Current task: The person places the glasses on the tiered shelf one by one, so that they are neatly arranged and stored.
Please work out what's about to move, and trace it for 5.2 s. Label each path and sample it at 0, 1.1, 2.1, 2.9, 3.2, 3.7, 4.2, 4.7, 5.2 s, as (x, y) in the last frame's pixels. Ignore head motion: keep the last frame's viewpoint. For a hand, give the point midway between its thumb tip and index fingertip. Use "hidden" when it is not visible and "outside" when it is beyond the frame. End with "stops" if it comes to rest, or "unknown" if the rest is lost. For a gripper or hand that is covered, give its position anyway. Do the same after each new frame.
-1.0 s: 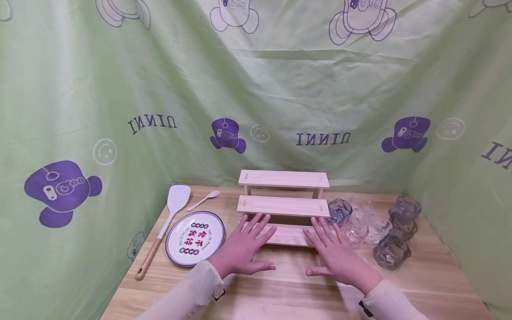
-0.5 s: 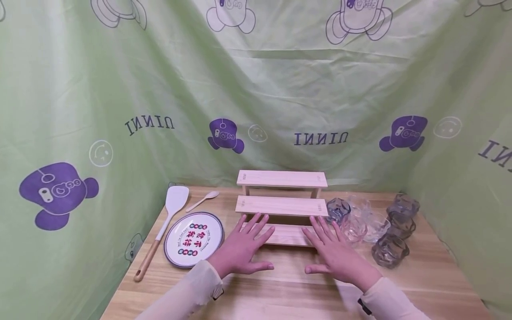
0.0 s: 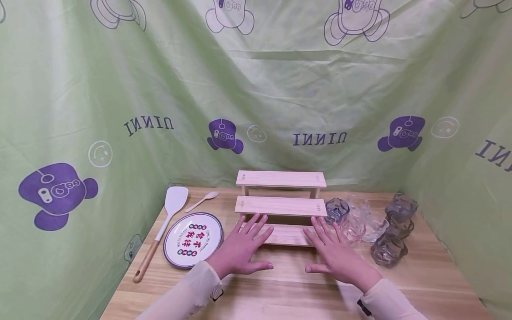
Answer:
smoky gray glass: (388, 250) (388, 250) (388, 247) (385, 250) (386, 250) (385, 253) (380, 247) (340, 204) (267, 169)
left hand: (273, 248) (242, 222) (239, 231) stops
right hand: (307, 250) (323, 233) (402, 243) (387, 248) (386, 249) (386, 251) (377, 243) (334, 202) (264, 167)

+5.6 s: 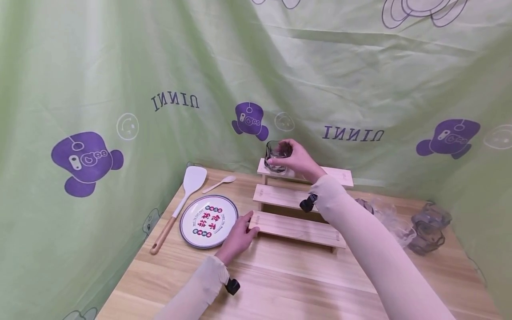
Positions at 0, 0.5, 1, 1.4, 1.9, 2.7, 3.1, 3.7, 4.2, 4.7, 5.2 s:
pink glass: (374, 233) (374, 233) (374, 233) (374, 233) (375, 232) (374, 238) (374, 239) (372, 246) (373, 247) (373, 247) (375, 243)
right hand: (274, 153) (295, 149) (380, 193) (385, 222) (376, 225) (371, 228) (377, 231) (373, 243) (374, 245) (374, 245) (373, 238)

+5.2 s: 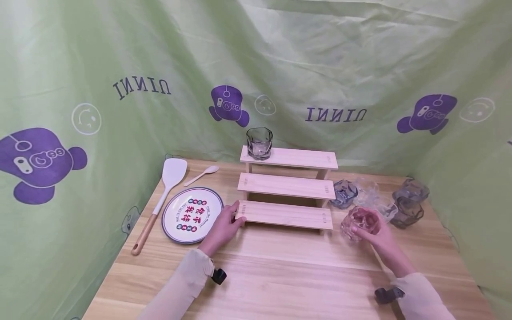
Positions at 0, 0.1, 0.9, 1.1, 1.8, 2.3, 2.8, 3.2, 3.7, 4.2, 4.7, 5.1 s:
pink glass: (359, 224) (360, 221) (295, 148) (291, 146) stops
clear glass: (385, 208) (385, 208) (385, 208) (385, 208) (385, 208) (385, 208) (377, 215) (372, 216) (374, 219) (373, 221) stops
right hand: (358, 220) (358, 216) (292, 144) (288, 142) (381, 176) (392, 206) (391, 210) (383, 216) (376, 215) (374, 217) stops

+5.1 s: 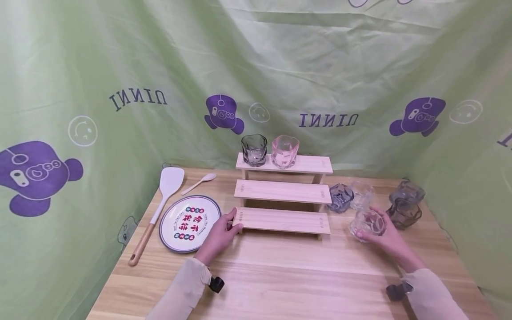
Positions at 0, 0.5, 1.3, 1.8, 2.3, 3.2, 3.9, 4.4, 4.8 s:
clear glass: (367, 225) (367, 228) (324, 158) (316, 154) stops
blue glass: (341, 197) (341, 197) (341, 197) (341, 197) (341, 197) (340, 205) (345, 217) (347, 222) (350, 224)
right hand: (368, 221) (364, 223) (320, 155) (312, 152) (348, 161) (342, 198) (347, 212) (351, 219) (352, 222)

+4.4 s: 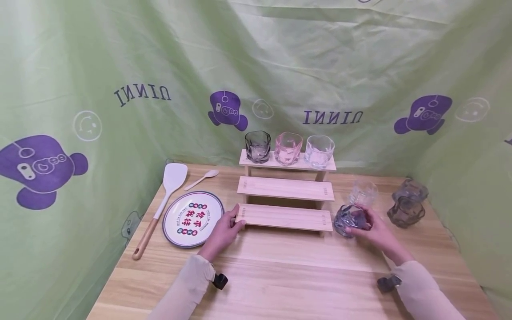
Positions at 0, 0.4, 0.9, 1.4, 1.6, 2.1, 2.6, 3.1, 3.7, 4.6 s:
blue glass: (350, 220) (352, 222) (354, 224) (362, 218) (358, 209) (275, 183) (254, 179) stops
right hand: (354, 217) (354, 220) (351, 223) (359, 213) (352, 204) (272, 181) (250, 176) (261, 179) (350, 179) (364, 188)

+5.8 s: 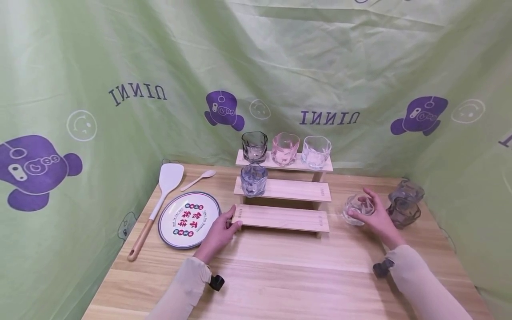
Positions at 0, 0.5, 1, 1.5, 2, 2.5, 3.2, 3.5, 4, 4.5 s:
clear glass: (358, 209) (356, 212) (355, 215) (358, 215) (344, 196) (293, 183) (290, 184) stops
right hand: (360, 201) (358, 206) (356, 210) (357, 209) (339, 190) (289, 178) (295, 187) (293, 184) (311, 185) (392, 186)

